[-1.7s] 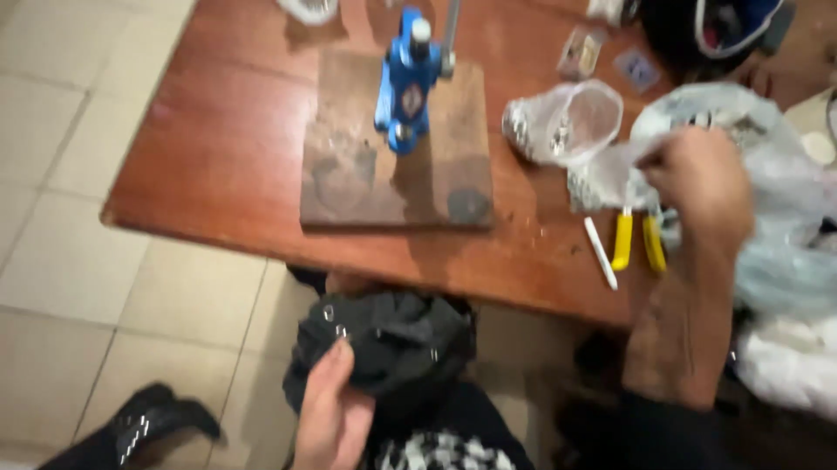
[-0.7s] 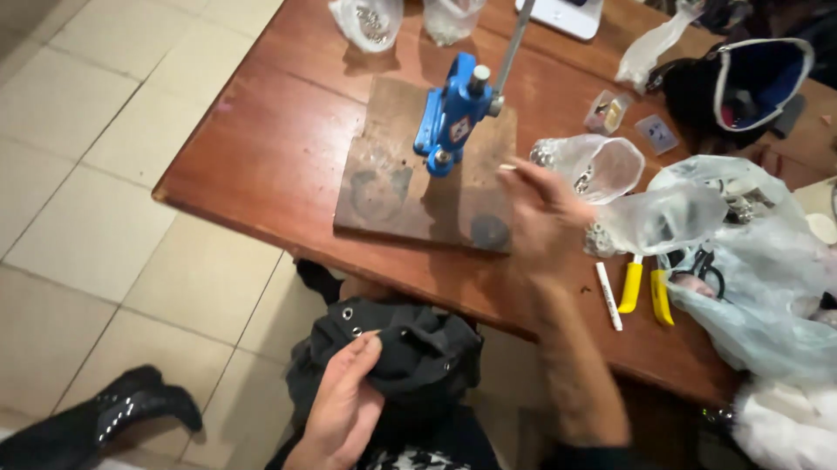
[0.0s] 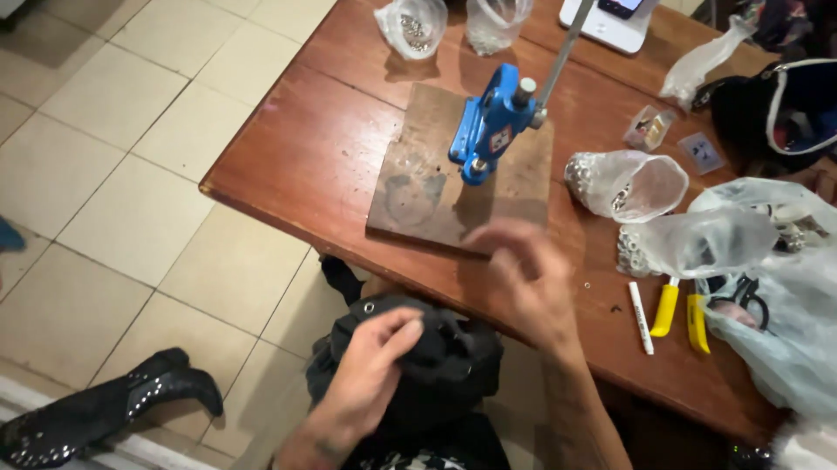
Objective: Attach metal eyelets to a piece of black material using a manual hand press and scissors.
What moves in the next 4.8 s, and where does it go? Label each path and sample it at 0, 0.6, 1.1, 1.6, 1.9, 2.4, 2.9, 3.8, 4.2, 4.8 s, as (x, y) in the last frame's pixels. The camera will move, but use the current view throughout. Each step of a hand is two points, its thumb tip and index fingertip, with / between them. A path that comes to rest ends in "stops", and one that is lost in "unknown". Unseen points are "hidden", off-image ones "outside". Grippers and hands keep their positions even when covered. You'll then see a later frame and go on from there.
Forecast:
black fabric with eyelets: (425, 366) (452, 344) (448, 283) (442, 278) (436, 281) (442, 283) (446, 289) (439, 291) stops
left hand: (417, 326)/(432, 321) (462, 244)/(470, 246) (463, 168)/(467, 173) (464, 159)/(461, 166) (462, 160)/(461, 167) (460, 156)/(456, 170) (474, 160)/(476, 133) (473, 177)/(478, 151) (469, 179)/(476, 153) (462, 179)/(469, 151)
right hand: (496, 249)/(496, 229) (492, 239)/(484, 250) (492, 168)/(486, 172) (489, 160)/(482, 160) (488, 163)/(483, 166) (489, 155)/(479, 162) (486, 158)/(484, 166) (491, 166)/(493, 164) (700, 217)/(706, 206) (675, 232)/(670, 227)

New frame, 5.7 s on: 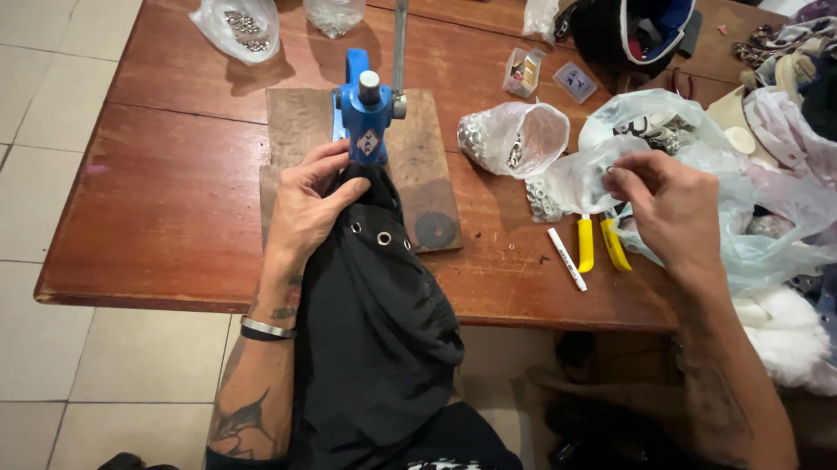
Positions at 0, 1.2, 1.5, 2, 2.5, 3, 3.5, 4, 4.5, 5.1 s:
black fabric with eyelets: (370, 320) (359, 328) (361, 327) (364, 323) (361, 315) (361, 316) (360, 372) (350, 275) (362, 279) (390, 304)
metal lever of the blue hand press: (400, 46) (400, 46) (400, 46) (400, 46) (400, 46) (422, 3) (414, 134) (420, 209) (421, 223) outside
small metal eyelet washer: (609, 170) (385, 176) (362, 175) (364, 174) (368, 167) (368, 178) hidden hidden hidden (387, 165)
left hand: (365, 185)/(360, 151) (361, 195)/(359, 162) (362, 195)/(361, 161) (361, 195)/(360, 160) (350, 186)/(341, 132) outside (534, 224)/(499, 280) (424, 297)/(412, 331) (412, 344)/(376, 350) outside
right hand: (620, 171)/(620, 166) (383, 188)/(383, 167) (366, 186)/(367, 168) (366, 183)/(368, 166) (370, 176)/(370, 160) (371, 182)/(378, 177) (369, 189)/(380, 177) (367, 198)/(382, 181) (377, 196)/(402, 187) (422, 192)/(416, 180)

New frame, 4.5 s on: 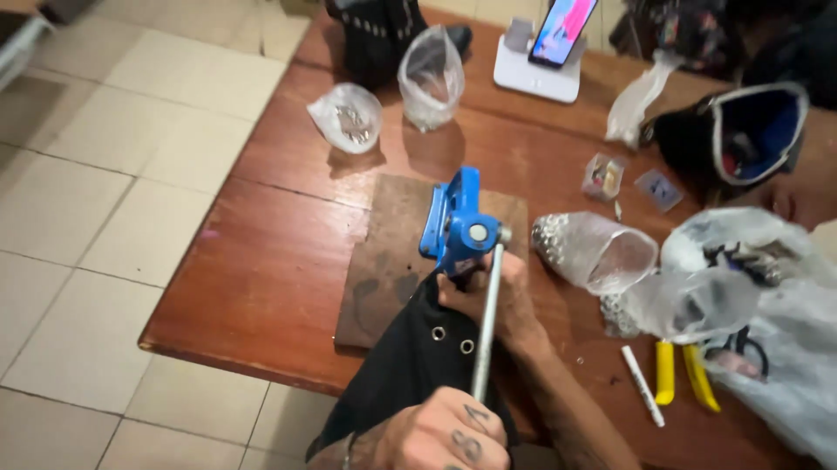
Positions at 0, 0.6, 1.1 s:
black fabric with eyelets: (416, 363) (438, 387) (436, 407)
metal lever of the blue hand press: (488, 326) (542, 115) (533, 114)
small metal eyelet washer: hidden (450, 247) (452, 273)
left hand: outside/(434, 468) outside (432, 273)/(438, 271)
right hand: (439, 279)/(465, 273) (483, 278)/(477, 263) (476, 277)/(469, 274)

